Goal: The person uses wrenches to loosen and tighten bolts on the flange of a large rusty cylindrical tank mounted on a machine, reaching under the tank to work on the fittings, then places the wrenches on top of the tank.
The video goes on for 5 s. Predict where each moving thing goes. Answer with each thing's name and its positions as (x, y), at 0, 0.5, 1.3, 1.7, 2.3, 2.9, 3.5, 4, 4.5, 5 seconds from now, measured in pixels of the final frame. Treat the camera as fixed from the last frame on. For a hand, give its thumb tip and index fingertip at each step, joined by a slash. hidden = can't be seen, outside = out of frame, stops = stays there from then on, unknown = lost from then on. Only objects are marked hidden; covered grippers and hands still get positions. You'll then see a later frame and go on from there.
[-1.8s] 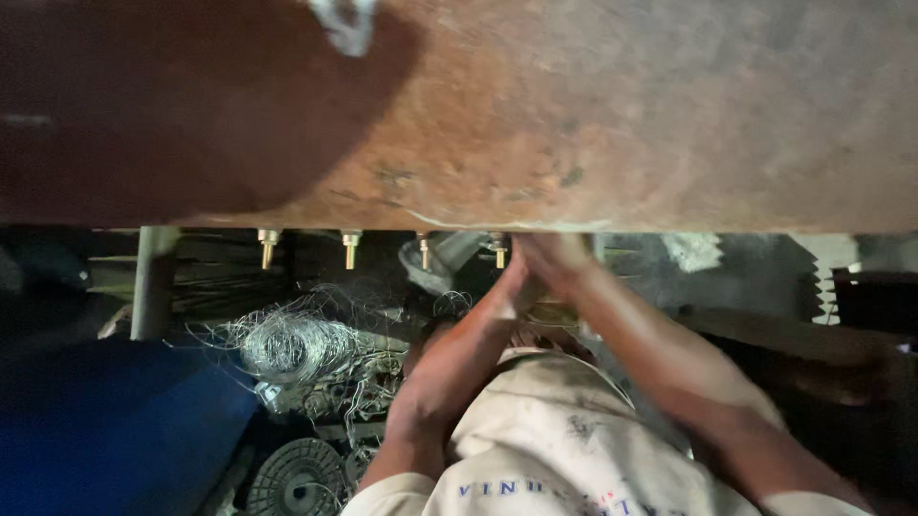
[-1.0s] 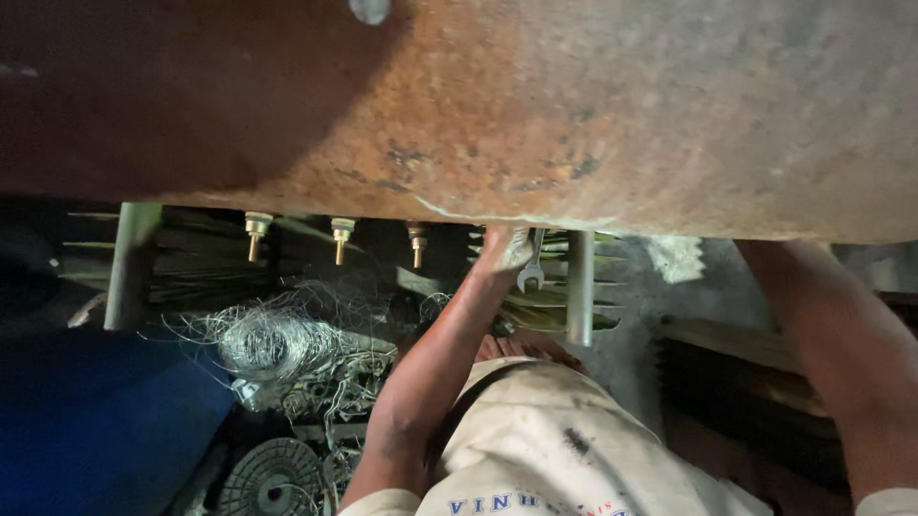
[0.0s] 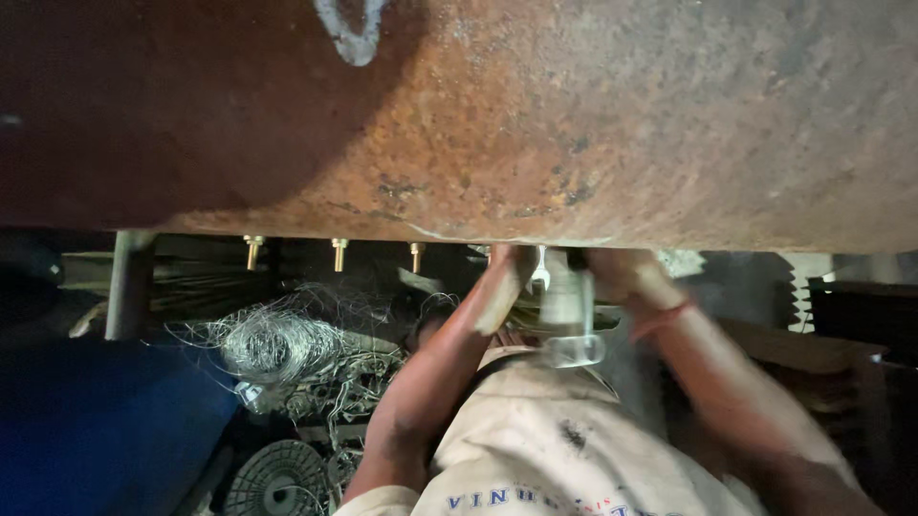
long silver ring wrench: (565, 294) hidden hidden (572, 283) hidden hidden hidden (488, 267) (532, 280) (572, 291)
left hand: (534, 202)/(536, 191) (541, 184)/(541, 168) (539, 186)/(536, 170) (532, 198)/(536, 180) (535, 178)/(533, 172) (514, 203)/(518, 188) (532, 192)/(536, 182) (530, 202)/(531, 185) (529, 178)/(526, 175) (530, 158)/(527, 164)
right hand: (566, 225)/(563, 200) (707, 124)/(710, 98) (672, 143)/(678, 115) (569, 202)/(562, 181) (655, 153)/(650, 131) (492, 223)/(491, 210) (677, 143)/(675, 128) (522, 232)/(515, 206) (650, 161)/(649, 151) (571, 222)/(564, 229)

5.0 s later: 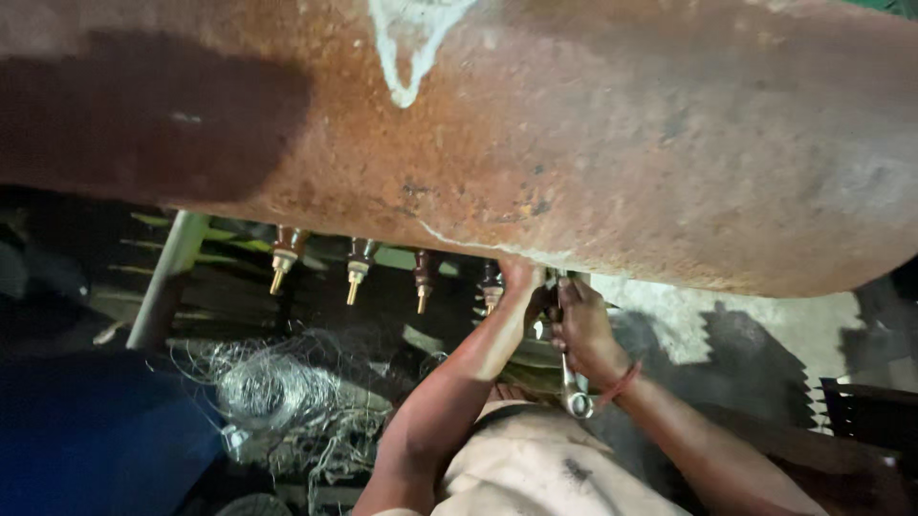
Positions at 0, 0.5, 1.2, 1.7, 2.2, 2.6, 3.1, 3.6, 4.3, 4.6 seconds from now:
silver open-end wrench: (545, 308) hidden hidden hidden (531, 310) (526, 309) (520, 304) (519, 304) (514, 306) (508, 309)
long silver ring wrench: (567, 351) (579, 328) (596, 295) hidden hidden hidden hidden hidden hidden hidden
left hand: (533, 227)/(530, 232) (538, 218)/(538, 229) (538, 214)/(539, 231) (539, 215)/(539, 222) (536, 216)/(536, 215) (532, 214)/(519, 203) (524, 221)/(509, 206) (522, 218)/(513, 208) (517, 218)/(512, 210) (508, 219)/(504, 207)
right hand: (568, 286)/(561, 292) (609, 235)/(612, 219) (594, 261)/(594, 263) (612, 240)/(616, 237) (636, 230)/(634, 222) (668, 197)/(661, 185) (654, 201)/(654, 194) (612, 262)/(620, 226) (640, 204)/(637, 184) (607, 263)/(610, 254)

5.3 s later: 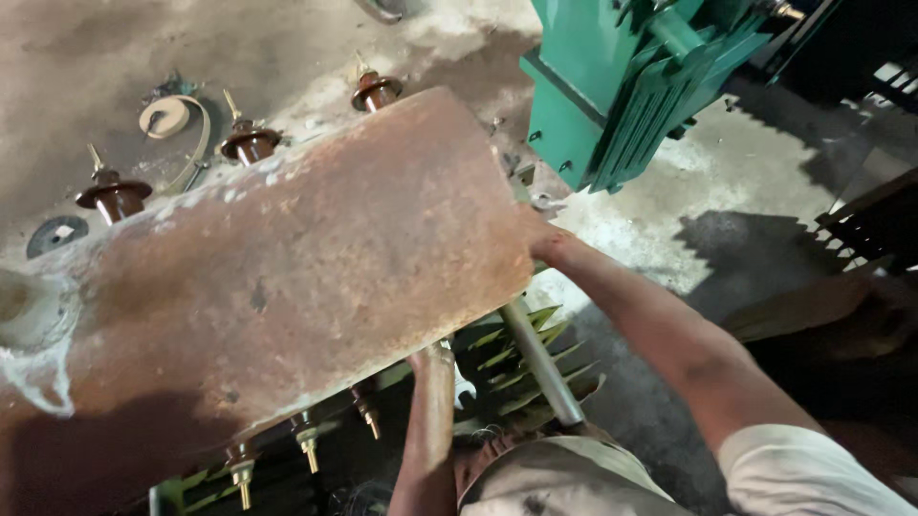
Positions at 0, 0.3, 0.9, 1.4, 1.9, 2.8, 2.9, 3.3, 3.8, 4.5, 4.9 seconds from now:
long silver ring wrench: (528, 205) (491, 356) hidden hidden hidden (516, 329) (516, 329) (516, 327) (543, 313) (524, 331) (513, 342)
left hand: (406, 311)/(412, 301) (408, 308)/(408, 298) (418, 299)/(409, 295) (417, 294)/(422, 294) (415, 292)/(418, 288) (415, 293)/(401, 285) (418, 294)/(407, 285) (413, 292)/(403, 285) (413, 295)/(408, 285) (425, 288)/(428, 292) (426, 290)/(433, 298)
right hand: (479, 246)/(475, 235) (488, 347)/(489, 339) (492, 258)/(486, 244) (482, 210)/(474, 202) (484, 269)/(472, 224) (499, 313)/(502, 304) (497, 287)/(496, 277) (493, 307)/(497, 288) (499, 296)/(498, 275) (495, 187)/(503, 204) (531, 355)/(559, 364)

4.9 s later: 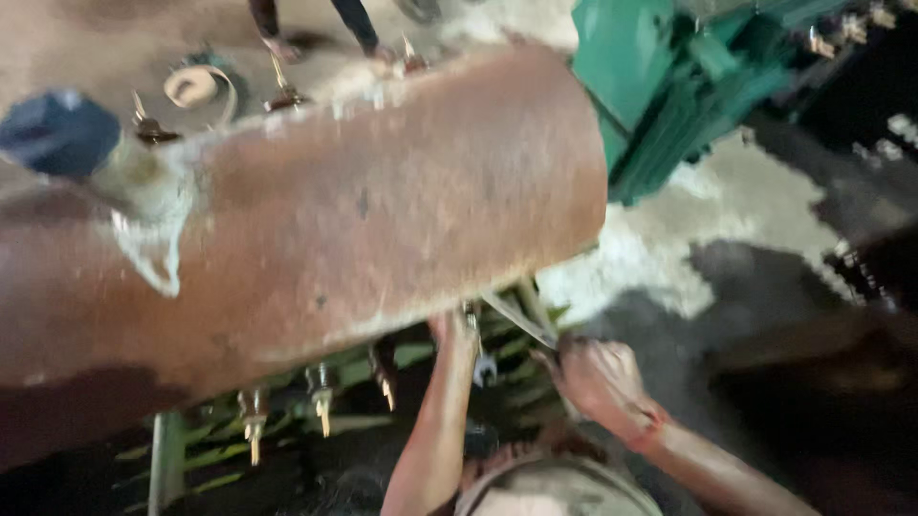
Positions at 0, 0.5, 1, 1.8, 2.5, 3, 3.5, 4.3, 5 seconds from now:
silver open-end wrench: (480, 351) (472, 355) (479, 347) (478, 337) (476, 358) (478, 353) (473, 367) (464, 368) (486, 367)
long silver ring wrench: (534, 328) (583, 207) (519, 319) (526, 277) (531, 293) (535, 306) (532, 312) (527, 322) (587, 200)
left hand: (448, 273)/(454, 282) (438, 267)/(445, 277) (444, 268)/(452, 275) (451, 261)/(457, 274) (443, 269)/(447, 270) (450, 272)/(457, 283) (443, 268)/(449, 281) (458, 316)/(454, 308) (469, 309)/(465, 302)
right hand: (551, 342)/(577, 355) (548, 247)/(535, 221) (543, 348)/(570, 352) (539, 284)/(577, 290) (543, 241)/(558, 225) (551, 319)/(587, 317) (531, 233)/(550, 220) (514, 318)/(524, 327) (535, 239)/(520, 226)

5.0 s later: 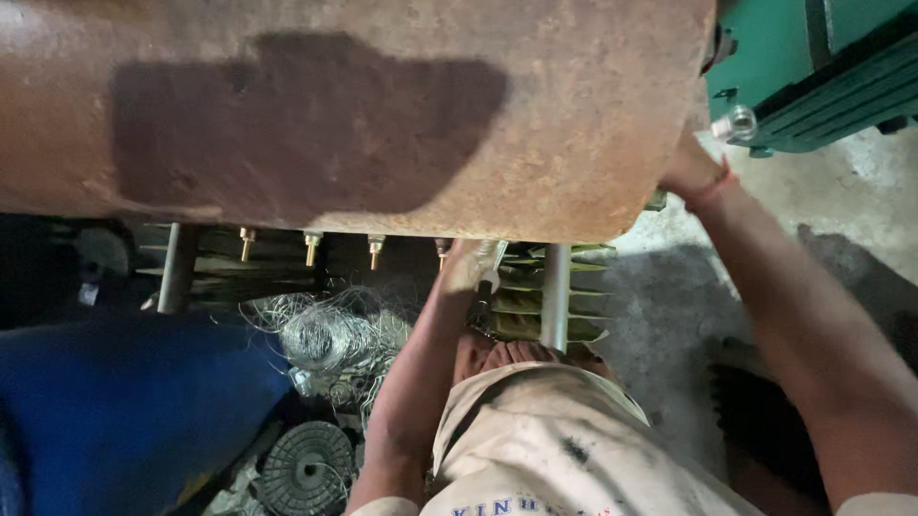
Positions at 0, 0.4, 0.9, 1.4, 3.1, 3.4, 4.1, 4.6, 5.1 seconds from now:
silver open-end wrench: (492, 267) (533, 262) (516, 259) (537, 271) (555, 263) (544, 273) (534, 262) (526, 254) (519, 251)
long silver ring wrench: (703, 133) (561, 306) (601, 293) (646, 279) (597, 295) (511, 284) (473, 270) (460, 248) (448, 227)
left hand: (501, 203)/(501, 191) (529, 194)/(538, 184) (545, 184)/(549, 174) (531, 204)/(537, 184) (529, 196)/(541, 180) (539, 198)/(545, 191) (547, 210)/(557, 210) (533, 178)/(541, 176) (552, 211)/(561, 206)
right hand: (608, 157)/(600, 133) (564, 229)/(559, 231) (637, 130)/(646, 96) (609, 204)/(612, 180) (580, 212)/(575, 199) (542, 215)/(538, 215) (514, 214)/(509, 213) (642, 142)/(641, 135) (518, 227)/(509, 220)

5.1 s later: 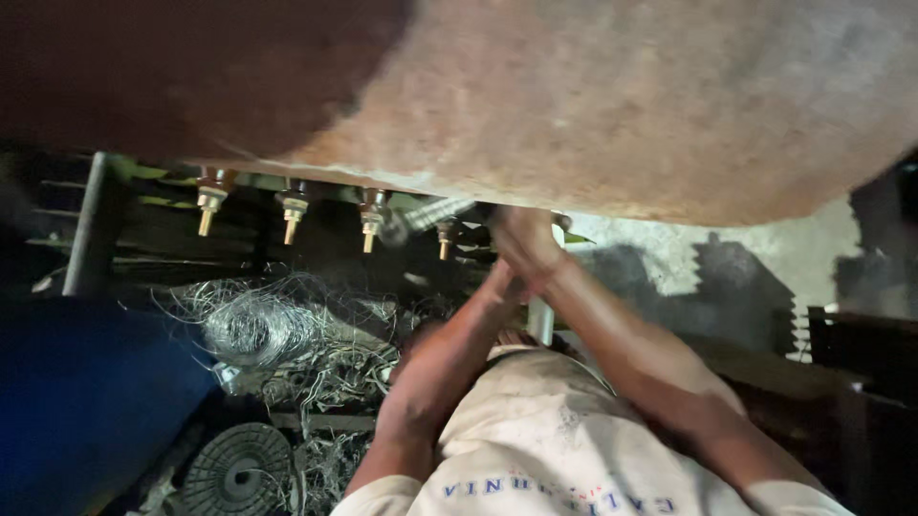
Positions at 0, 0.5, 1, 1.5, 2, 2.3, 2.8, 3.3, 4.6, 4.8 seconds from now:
silver open-end wrench: (509, 240) (500, 237) (506, 239) (512, 240) (518, 243) (533, 258) (542, 222) hidden (532, 241) (532, 245)
long silver ring wrench: (445, 211) (445, 224) (445, 236) (513, 260) (578, 282) (582, 279) (587, 273) (599, 253) (654, 219) hidden
left hand: (539, 202)/(545, 199) (518, 162)/(525, 156) (529, 197)/(537, 196) (533, 164)/(541, 167) (511, 172)/(523, 171) (541, 160)/(534, 154) (540, 145)/(533, 144) (545, 137)/(545, 153) (537, 144)/(536, 140) (546, 145)/(537, 140)
right hand: (520, 215)/(507, 207) (661, 123)/(656, 112) (515, 190)/(508, 201) (657, 130)/(649, 121) (599, 196)/(593, 217) (660, 109)/(648, 118) (576, 186)/(580, 167) (585, 182)/(585, 177) (584, 179)/(590, 164) (635, 102)/(628, 79)

